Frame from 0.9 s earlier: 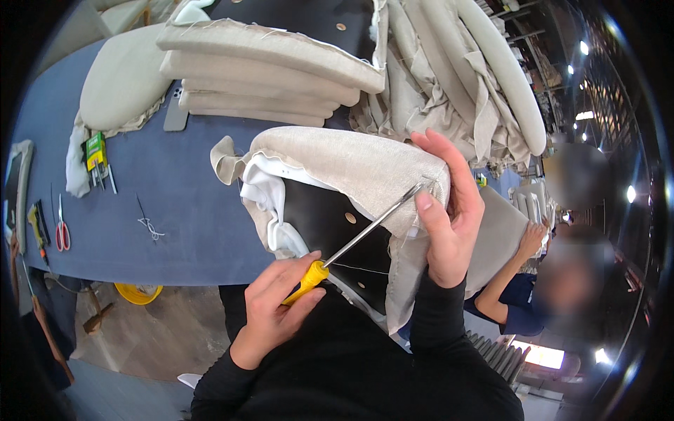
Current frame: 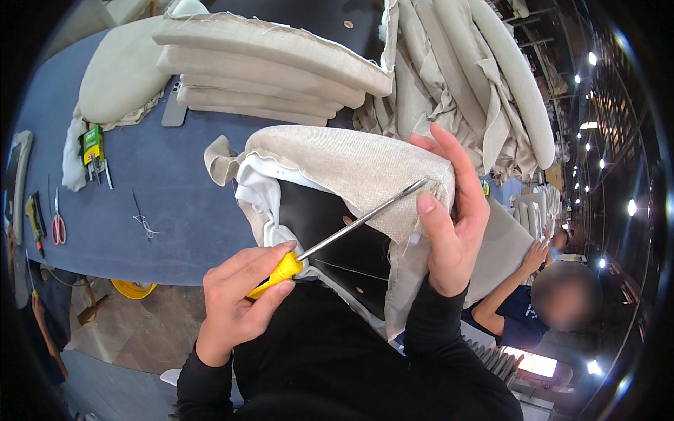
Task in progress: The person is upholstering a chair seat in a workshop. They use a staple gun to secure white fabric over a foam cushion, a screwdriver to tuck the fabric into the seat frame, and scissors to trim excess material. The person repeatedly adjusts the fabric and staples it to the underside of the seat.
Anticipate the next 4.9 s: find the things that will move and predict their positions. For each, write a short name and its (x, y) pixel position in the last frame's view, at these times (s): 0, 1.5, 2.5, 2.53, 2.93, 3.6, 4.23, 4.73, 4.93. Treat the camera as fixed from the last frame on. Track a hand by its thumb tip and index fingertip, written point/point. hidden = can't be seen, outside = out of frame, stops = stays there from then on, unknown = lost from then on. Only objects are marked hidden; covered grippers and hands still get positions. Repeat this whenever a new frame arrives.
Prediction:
yellow-handled screwdriver: (314, 249) (360, 244) (361, 250) (361, 250) (360, 254) (161, 294) (396, 272) (417, 285) (479, 266)
chair seat with loose beige fabric: (339, 208) (354, 208) (372, 207) (370, 207) (370, 211) (376, 214) (452, 268) (472, 288) (465, 288)
left hand: (289, 283)/(287, 246) (339, 271)/(338, 243) (321, 263)/(350, 270) (321, 262)/(351, 270) (328, 255)/(346, 284) (174, 278)/(173, 280) (370, 286)/(364, 265) (407, 302)/(396, 288) (451, 272)/(464, 250)
right hand: (422, 199)/(436, 132) (432, 203)/(447, 146) (428, 202)/(447, 145) (428, 202)/(447, 145) (425, 213)/(446, 153) (453, 206)/(464, 160) (492, 270)/(480, 237) (493, 286)/(485, 262) (489, 278)/(486, 257)

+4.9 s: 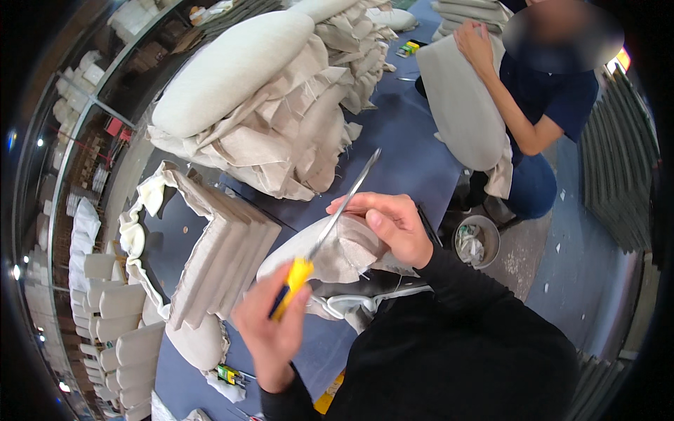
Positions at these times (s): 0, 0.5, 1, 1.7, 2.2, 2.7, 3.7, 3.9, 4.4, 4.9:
yellow-handled screwdriver: (315, 249) (324, 152) (313, 148) (327, 173) (220, 292) (304, 390) (270, 377) (257, 371) stops
chair seat with loose beige fabric: (339, 269) (340, 268) (329, 266) (345, 267) (338, 253) (315, 257) (269, 294) (281, 289) (347, 276) (330, 287)
left hand: (304, 286)/(288, 266) (313, 183)/(300, 171) (298, 183)/(291, 174) (287, 213)/(293, 198) (223, 306)/(210, 303) (318, 377)/(315, 378) (238, 322)/(232, 313) (278, 276)/(264, 252) (330, 266)/(318, 248) (328, 263)/(321, 224)
right hand: (363, 215)/(339, 209) (356, 237)/(340, 216) (346, 237)/(330, 217) (355, 239)/(339, 219) (344, 240)/(340, 192) (334, 245)/(314, 198) (300, 282)/(262, 239) (299, 277)/(268, 241) (368, 211)/(340, 210) (353, 207)/(333, 210)

